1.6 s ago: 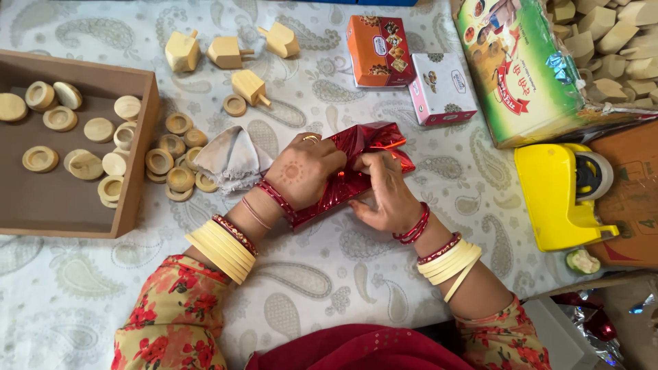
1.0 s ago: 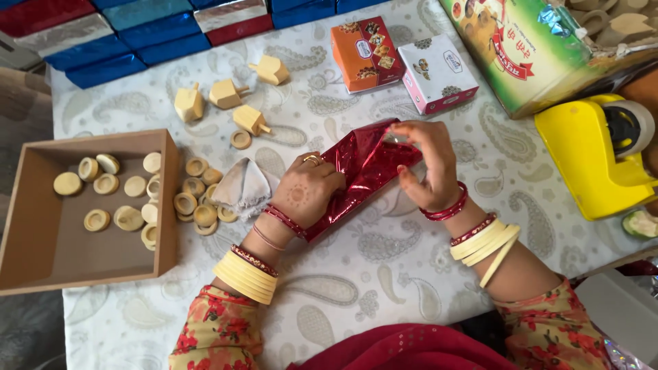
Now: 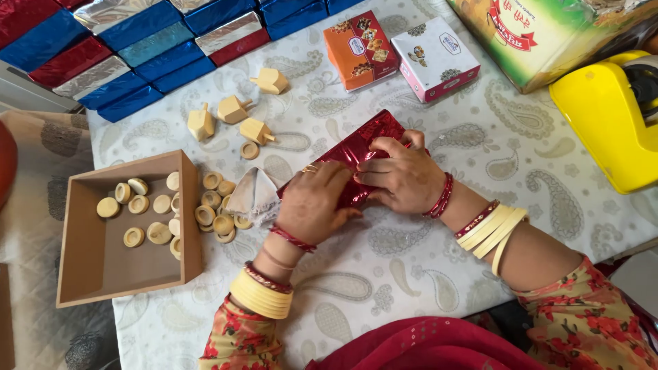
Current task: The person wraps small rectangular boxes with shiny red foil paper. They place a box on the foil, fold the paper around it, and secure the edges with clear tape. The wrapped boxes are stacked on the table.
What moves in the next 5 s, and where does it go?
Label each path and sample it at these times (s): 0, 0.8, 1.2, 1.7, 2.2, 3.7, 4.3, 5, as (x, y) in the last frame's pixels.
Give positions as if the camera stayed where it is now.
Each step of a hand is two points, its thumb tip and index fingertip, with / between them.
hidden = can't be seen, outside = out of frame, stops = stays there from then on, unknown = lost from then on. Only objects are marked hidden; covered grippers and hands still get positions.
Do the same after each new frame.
box wrapped in red foil: (347, 164) (353, 165) (351, 168) (358, 166) (352, 166) (343, 159) (370, 168) (352, 169)
left hand: (356, 210)/(350, 181) (352, 208)/(350, 187) (357, 207)/(350, 189) (358, 204)/(355, 181) (353, 205)/(350, 182) (352, 183)/(352, 181) (348, 192)/(360, 165) (337, 178)/(347, 172)
right hand: (370, 199)/(360, 182) (426, 130)/(432, 118) outside outside outside (379, 164)/(380, 110) (394, 137)/(390, 122) (360, 181)/(324, 137)

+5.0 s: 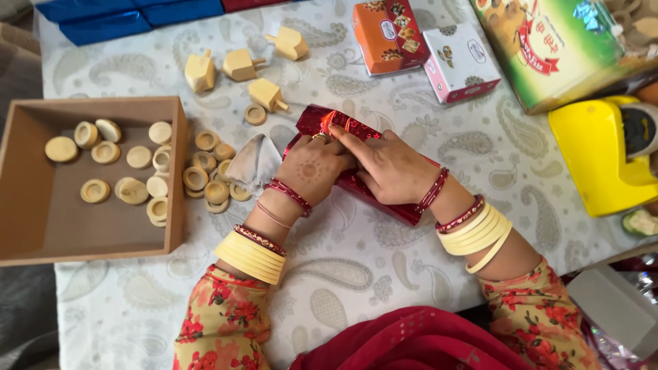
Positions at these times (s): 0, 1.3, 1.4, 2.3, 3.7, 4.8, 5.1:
left hand: (335, 167)/(347, 163) (335, 173)/(303, 151) (342, 157)/(309, 126) (348, 146)/(324, 113) (350, 137)/(333, 122) (347, 137)/(312, 119) (300, 123)/(309, 120)
right hand: (361, 175)/(337, 123) (360, 140)/(367, 115) (362, 128)/(367, 112) (409, 149)/(398, 122) (441, 95)/(436, 49) (368, 131)/(357, 116) (371, 130)/(360, 120)

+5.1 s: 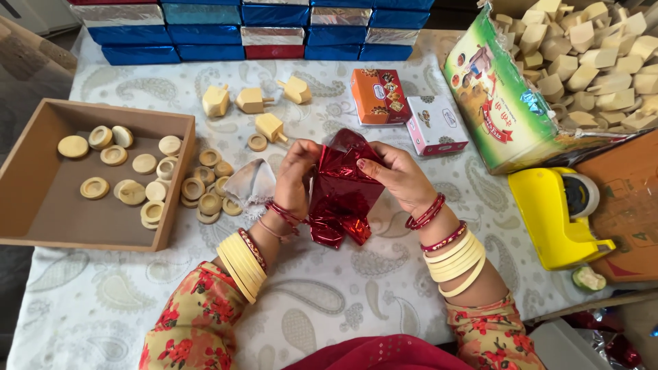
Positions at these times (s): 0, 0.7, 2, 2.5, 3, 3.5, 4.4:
box wrapped in red foil: (343, 187) (342, 192) (342, 199) (345, 195) (349, 193) (346, 193) (371, 206)
left hand: (300, 152)/(308, 150) (331, 166)/(333, 155) (336, 187)/(331, 174) (338, 184)/(332, 173) (342, 176)/(332, 165) (342, 178)/(335, 142) (373, 220)/(381, 178)
right hand: (361, 163)/(352, 154) (359, 167)/(355, 155) (366, 197)/(370, 187) (368, 187)/(373, 178) (368, 179)/(379, 180) (461, 179)/(468, 169) (580, 236)/(575, 237)

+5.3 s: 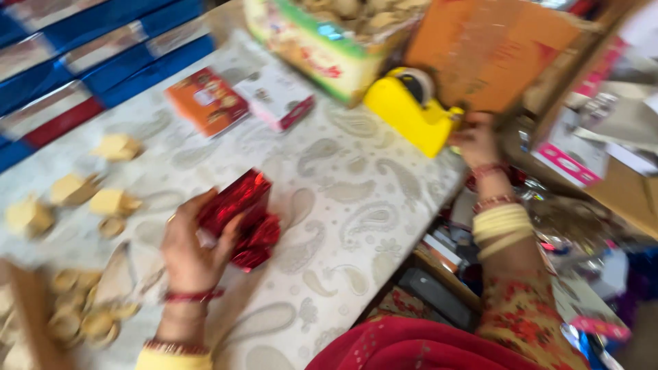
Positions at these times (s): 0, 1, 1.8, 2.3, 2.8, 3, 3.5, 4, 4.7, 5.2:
box wrapped in red foil: (240, 214) (242, 215) (231, 203) (210, 192) (192, 198) (192, 198) (185, 203) (192, 201) (176, 207) (172, 206)
left hand: (240, 218)/(212, 194) (253, 214)/(210, 200) (198, 211)/(153, 188) (224, 204)/(197, 176) (196, 212)/(170, 183) (182, 198)/(163, 187) (179, 195)/(154, 190) (183, 204)/(126, 178) (166, 202)/(103, 191) (156, 201)/(100, 197)
right hand: (457, 137)/(469, 118) (254, 197)/(262, 143) (255, 205)/(244, 175) (192, 159)/(150, 121) (205, 154)/(179, 141) (196, 162)/(166, 112) (186, 154)/(179, 138) (206, 163)/(188, 153) (180, 200)/(145, 123) (164, 188)/(138, 136)

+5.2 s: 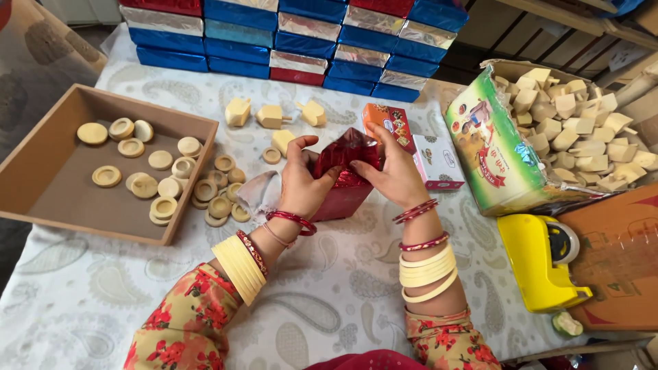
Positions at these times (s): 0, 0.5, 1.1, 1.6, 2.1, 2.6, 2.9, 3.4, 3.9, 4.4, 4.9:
left hand: (337, 168)/(312, 139) (337, 169)/(315, 140) (308, 150)/(318, 135) (328, 177)/(331, 163) (341, 178)/(344, 140) (300, 135)/(301, 120) (316, 200)/(334, 166) (330, 179)/(337, 162) (338, 172)/(331, 142) (301, 139)/(316, 123) (332, 177)/(337, 153)
right hand: (352, 165)/(368, 124) (365, 169)/(355, 146) (352, 171)/(342, 158) (352, 171)/(343, 156) (353, 175)/(345, 159) (355, 182)/(348, 164) (357, 184)/(349, 167) (353, 179)/(345, 157) stops

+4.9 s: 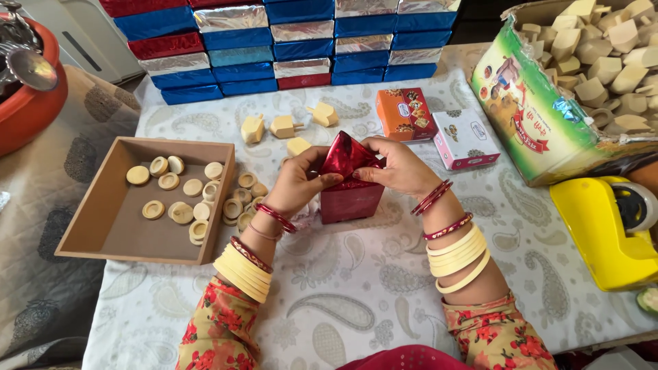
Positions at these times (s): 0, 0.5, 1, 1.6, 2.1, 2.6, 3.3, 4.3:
left hand: (338, 177)/(341, 152) (342, 172)/(341, 158) (338, 173)/(340, 161) (342, 187)/(340, 165) (334, 176)/(344, 164) (334, 172)/(341, 161) (341, 168)/(332, 139) (334, 175)/(329, 154)
right hand: (354, 177)/(350, 158) (351, 177)/(348, 155) (364, 192)/(356, 156) (368, 180)/(355, 161) (368, 168)/(364, 164) (365, 169)/(358, 166) (355, 175)/(351, 132) (593, 213)/(605, 187)

